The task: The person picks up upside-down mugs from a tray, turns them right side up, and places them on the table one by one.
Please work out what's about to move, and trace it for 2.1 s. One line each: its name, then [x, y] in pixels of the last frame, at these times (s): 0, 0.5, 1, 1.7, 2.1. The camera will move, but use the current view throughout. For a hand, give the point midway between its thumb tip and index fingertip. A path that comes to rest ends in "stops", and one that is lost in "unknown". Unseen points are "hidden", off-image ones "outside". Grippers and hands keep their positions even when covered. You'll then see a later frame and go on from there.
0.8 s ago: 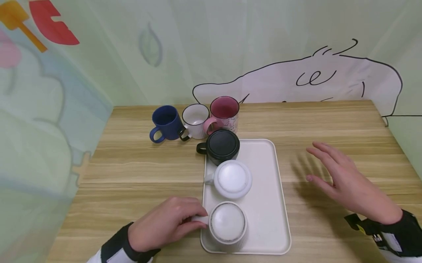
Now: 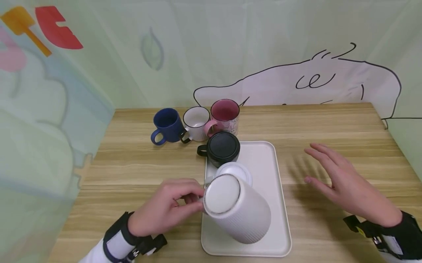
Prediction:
large ribbed white mug: [237, 209] [244, 162] [250, 124] [252, 109] [257, 106]
left hand: [200, 202] [207, 165] [219, 139] [229, 130] [236, 131]
right hand: [295, 163] [286, 161] [258, 152] [246, 140] [256, 136]

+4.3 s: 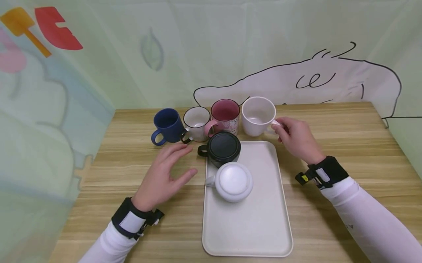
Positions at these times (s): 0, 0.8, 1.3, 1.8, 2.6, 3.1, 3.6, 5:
left hand: [187, 160] [191, 165] [193, 167] [196, 167] [204, 172] [207, 178] [209, 180] [210, 182]
right hand: [263, 126] [262, 125] [266, 122] [276, 123] [287, 139] [287, 156] [283, 173] [276, 179]

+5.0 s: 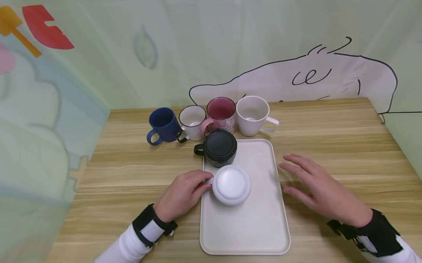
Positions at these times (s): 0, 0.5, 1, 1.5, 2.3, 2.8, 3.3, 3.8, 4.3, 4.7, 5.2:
small smooth white mug: [231, 185] [232, 183] [234, 173] [241, 153] [240, 127] [243, 130] [262, 119] [294, 103] [314, 94] [307, 98] [298, 108]
left hand: [207, 182] [206, 181] [207, 173] [211, 159] [223, 146] [228, 147] [223, 145] [200, 144] [175, 142] [168, 146] [166, 153]
right hand: [273, 177] [272, 177] [269, 177] [263, 172] [238, 155] [240, 151] [254, 145] [281, 133] [305, 121] [307, 119] [301, 120]

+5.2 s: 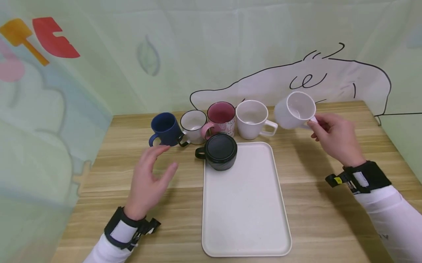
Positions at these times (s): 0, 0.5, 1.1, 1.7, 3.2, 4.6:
small smooth white mug: [295, 110] [289, 118] [286, 121] stops
left hand: [168, 155] [174, 165] [176, 173] [177, 175] [184, 159] [196, 149]
right hand: [298, 122] [292, 125] [288, 126] [286, 127] [295, 130] [272, 175]

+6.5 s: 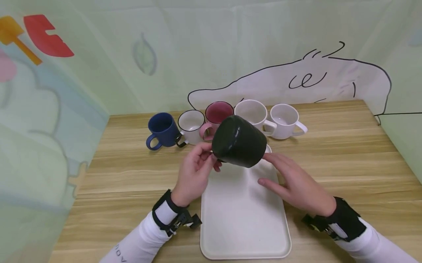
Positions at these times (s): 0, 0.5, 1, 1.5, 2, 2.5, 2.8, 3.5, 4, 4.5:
black mug: [239, 142] [245, 138] [241, 137] [247, 136] [279, 121] [317, 101] [330, 98] [325, 110] [320, 118] [317, 123]
left hand: [211, 152] [221, 153] [227, 154] [229, 158] [217, 157] [198, 159] [189, 162] [182, 167] [180, 170] [179, 171]
right hand: [249, 168] [235, 162] [239, 157] [250, 153] [278, 142] [310, 126] [322, 121] [327, 125] [324, 127] [322, 130]

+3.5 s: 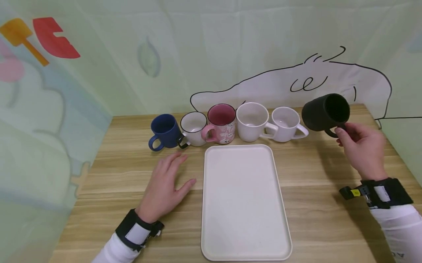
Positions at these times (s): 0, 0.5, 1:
black mug: [326, 113] [321, 121] [318, 125]

